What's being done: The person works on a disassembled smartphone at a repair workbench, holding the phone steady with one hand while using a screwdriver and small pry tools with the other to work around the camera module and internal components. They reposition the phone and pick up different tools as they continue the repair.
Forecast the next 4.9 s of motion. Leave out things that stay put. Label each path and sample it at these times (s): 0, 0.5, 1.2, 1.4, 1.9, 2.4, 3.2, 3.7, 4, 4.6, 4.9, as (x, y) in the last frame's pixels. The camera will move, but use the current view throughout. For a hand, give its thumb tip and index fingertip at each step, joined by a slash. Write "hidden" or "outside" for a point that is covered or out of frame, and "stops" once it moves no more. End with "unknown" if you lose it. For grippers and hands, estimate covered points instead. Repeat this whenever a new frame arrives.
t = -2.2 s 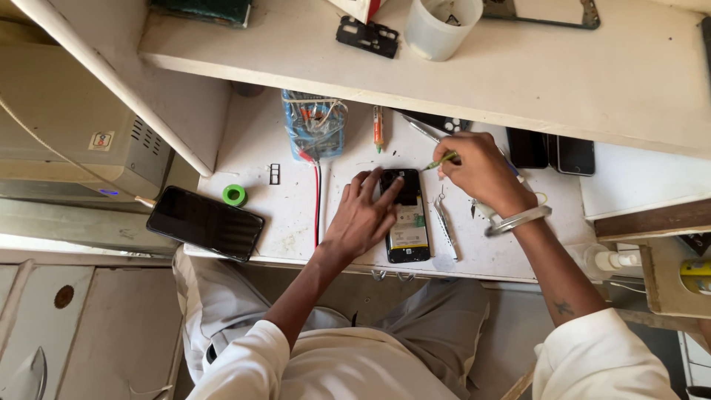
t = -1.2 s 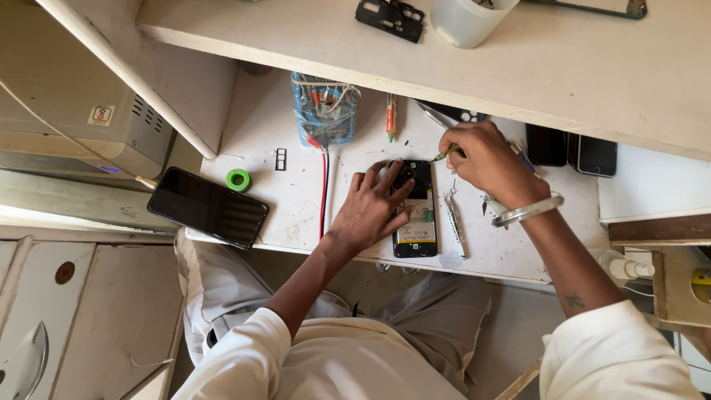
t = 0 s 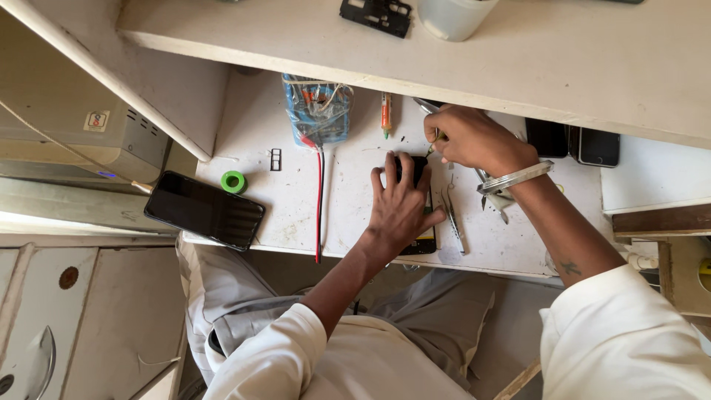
green precision screwdriver: (435, 141) (440, 144) (438, 152) (433, 151) (431, 150) (432, 151) (451, 175) (450, 174) stops
left hand: (442, 213)/(422, 165) (441, 211)/(426, 166) (436, 215)/(426, 171) (432, 211)/(423, 168) (429, 207)/(423, 167) (429, 205)/(423, 166) (414, 198)/(418, 180) (423, 205)/(416, 182) stops
right hand: (432, 146)/(436, 144) (432, 134)/(454, 142) (434, 148)/(442, 153) (427, 152)/(436, 146) (423, 147)/(443, 153) (442, 148)/(440, 155) (448, 181)/(448, 176) (448, 179)/(446, 172) stops

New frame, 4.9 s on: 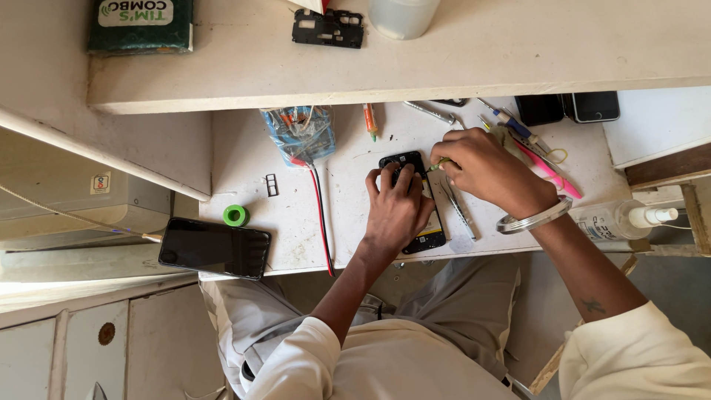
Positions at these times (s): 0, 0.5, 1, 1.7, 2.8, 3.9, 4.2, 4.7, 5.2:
green precision screwdriver: (440, 163) (440, 160) (434, 160) (433, 152) (431, 151) (413, 129) stops
disassembled black smartphone: (412, 202) (413, 201) (412, 199) (414, 194) (410, 185) stops
left hand: (428, 197)/(414, 175) (427, 196)/(415, 175) (426, 195)/(415, 175) (429, 193)/(415, 184) (427, 207)/(407, 171) (426, 200)/(399, 162) stops
right hand: (445, 169)/(437, 162) (444, 167)/(438, 160) (433, 163)/(430, 158) (425, 155)/(432, 146) (445, 157)/(450, 151) (414, 135)/(413, 133) stops

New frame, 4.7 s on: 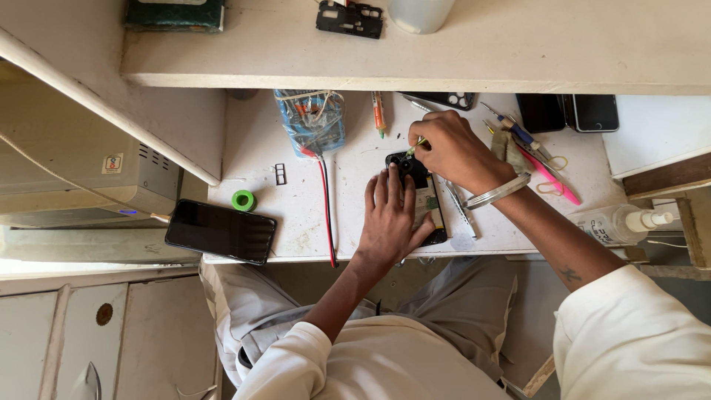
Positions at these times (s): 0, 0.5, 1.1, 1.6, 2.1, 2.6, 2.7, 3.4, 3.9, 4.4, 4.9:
right hand: (417, 149)/(416, 143) (416, 147)/(415, 144) (417, 147)/(416, 144) (418, 146)/(417, 146) (402, 144)/(401, 130) (411, 140)/(421, 144) (411, 136)/(424, 144) (415, 140)/(427, 146) (414, 140)/(427, 147) (425, 133)/(432, 140) (427, 140)/(429, 142)

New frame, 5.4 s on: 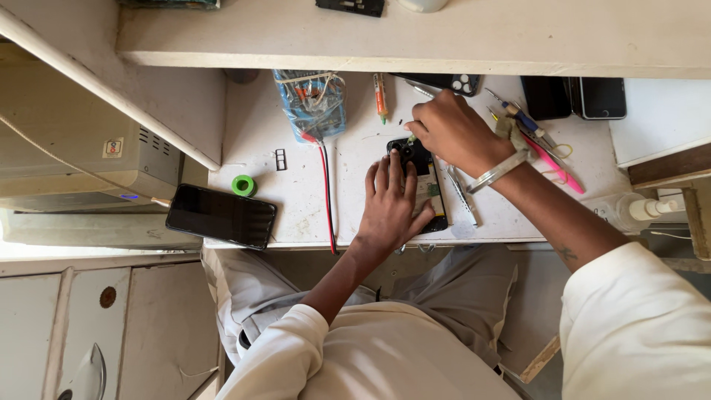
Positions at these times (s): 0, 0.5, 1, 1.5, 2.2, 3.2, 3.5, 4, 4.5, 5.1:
right hand: (407, 126)/(422, 128) (408, 126)/(416, 123) (408, 126)/(418, 120) (406, 118)/(430, 119) (402, 131)/(405, 121) (402, 130)/(418, 122) (410, 130)/(419, 129) (404, 123)/(412, 122) (397, 130)/(405, 120) (410, 134)/(407, 128)

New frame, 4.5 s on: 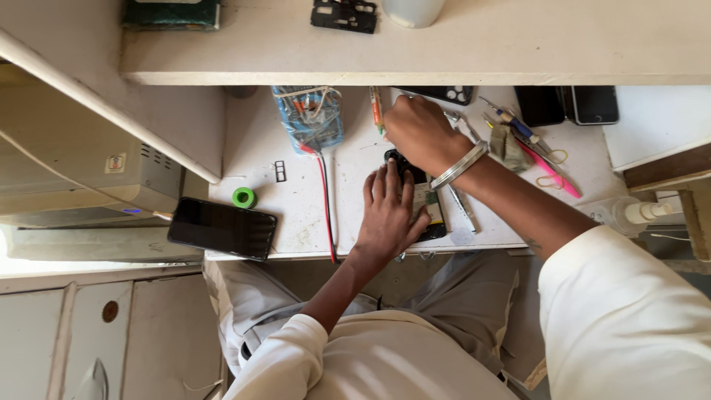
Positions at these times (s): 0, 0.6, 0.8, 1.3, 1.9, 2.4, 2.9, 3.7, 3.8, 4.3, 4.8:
green precision screwdriver: hidden (402, 147) (402, 146) (403, 146) (403, 145) (405, 142) (408, 138) (406, 147) (407, 147) (427, 152) (419, 150)
right hand: (393, 139)/(400, 129) (405, 143)/(402, 137) (394, 136)/(404, 129) (379, 143)/(387, 132) (404, 142)/(401, 133) (397, 145)/(388, 136) (408, 144)/(395, 131) (400, 143)/(422, 149) (402, 148)/(421, 149) (423, 142)/(435, 156) (415, 148)/(420, 149)

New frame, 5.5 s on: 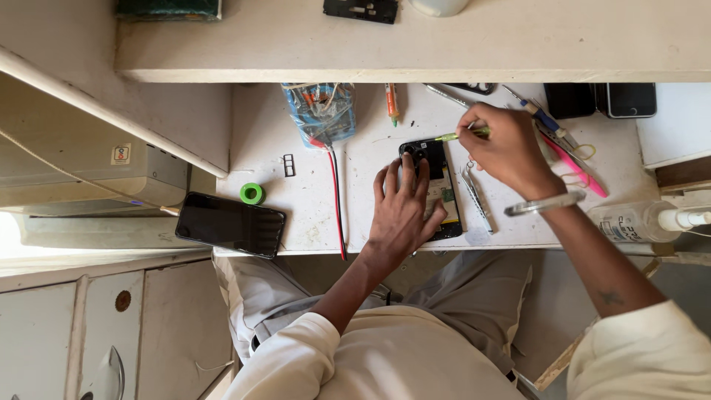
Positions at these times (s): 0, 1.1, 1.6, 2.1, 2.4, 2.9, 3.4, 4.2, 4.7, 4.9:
green precision screwdriver: (461, 133) (432, 138) (426, 135) (413, 130) (419, 131) (421, 129) (421, 130) (421, 123) (433, 124) (433, 124)
right hand: (462, 133)/(462, 130) (436, 145)/(432, 135) (429, 135)/(428, 128) (417, 121)/(432, 128) (423, 127)/(428, 132) (426, 126)/(427, 131) (426, 127)/(429, 130) (421, 118)/(429, 121) (435, 119)/(438, 125) (436, 121)/(440, 126)

